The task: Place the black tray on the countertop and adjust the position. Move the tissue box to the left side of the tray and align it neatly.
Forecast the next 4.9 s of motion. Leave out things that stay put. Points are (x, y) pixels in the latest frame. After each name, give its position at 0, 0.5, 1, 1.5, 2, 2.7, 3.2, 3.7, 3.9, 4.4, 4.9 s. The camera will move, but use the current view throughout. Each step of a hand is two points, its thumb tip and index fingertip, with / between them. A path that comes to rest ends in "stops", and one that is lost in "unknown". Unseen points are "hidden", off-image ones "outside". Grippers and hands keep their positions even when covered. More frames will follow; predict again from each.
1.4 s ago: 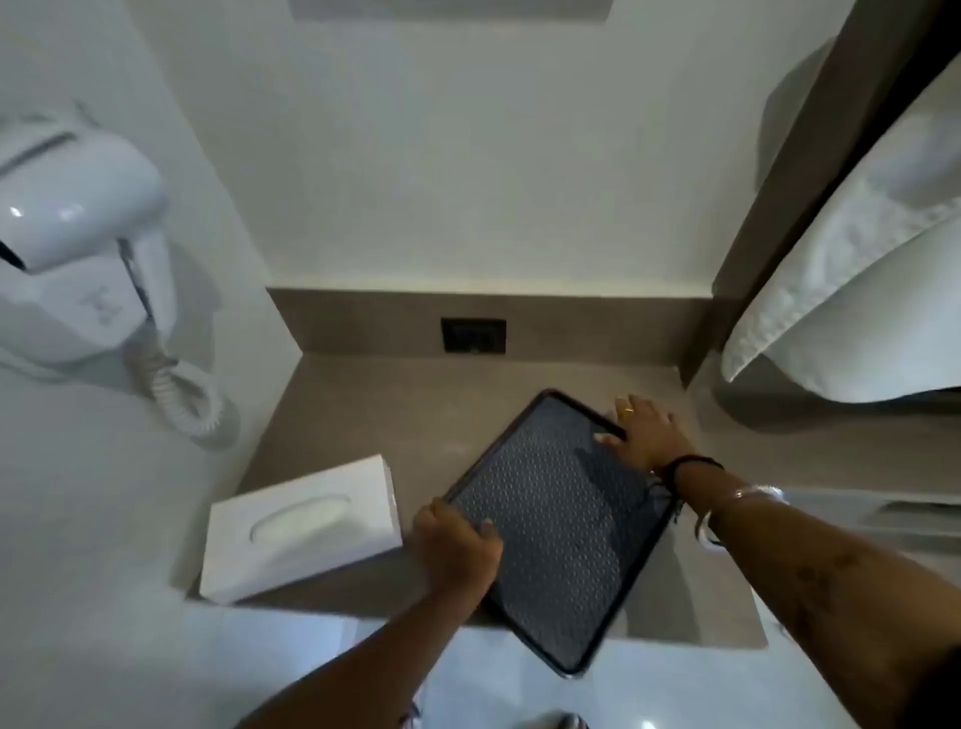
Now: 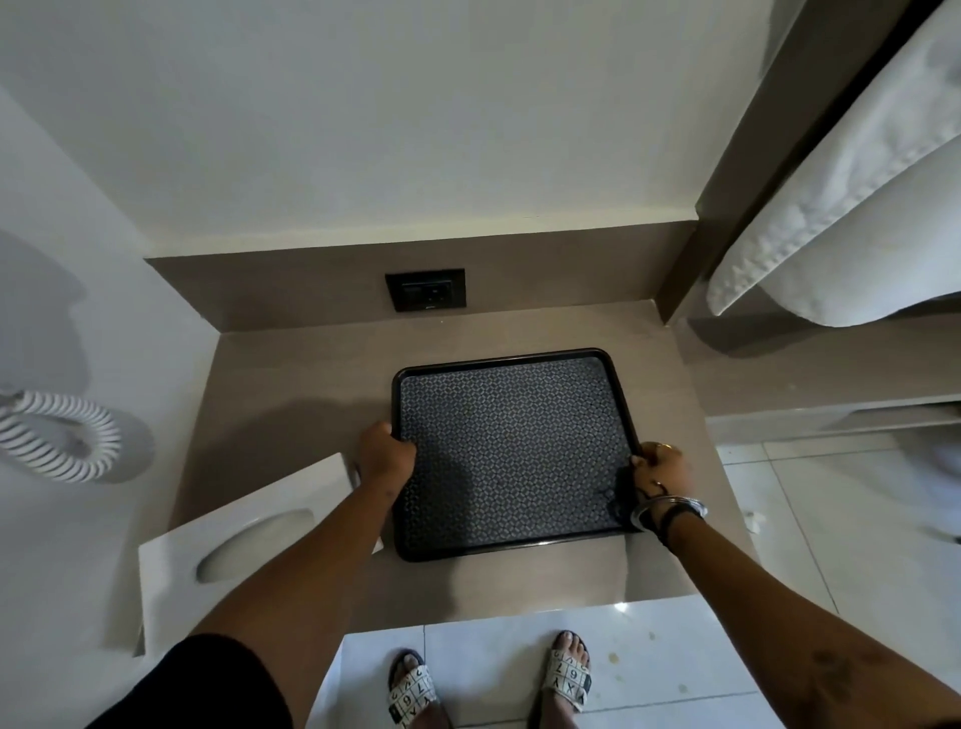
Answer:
black textured tray: (515, 452) (518, 447) (515, 426) (501, 385) stops
white tissue box: (255, 552) (255, 552) (255, 552) (255, 552) (255, 552) (265, 540) (242, 427) (236, 404) (232, 403) (222, 394) (217, 387)
left hand: (401, 449)/(403, 449) (500, 551)/(467, 502) (501, 550)/(469, 494) (488, 489)/(456, 447) (476, 474)/(445, 424) (277, 611)/(261, 486) (295, 441)/(210, 390) (288, 402)/(201, 381) (288, 392)/(210, 370) (295, 413)/(237, 376) (281, 404)/(216, 371)
right hand: (636, 461)/(640, 455) (555, 547)/(576, 498) (524, 536)/(548, 484) (510, 474)/(529, 428) (491, 505)/(505, 452) (411, 580)/(406, 516) stops

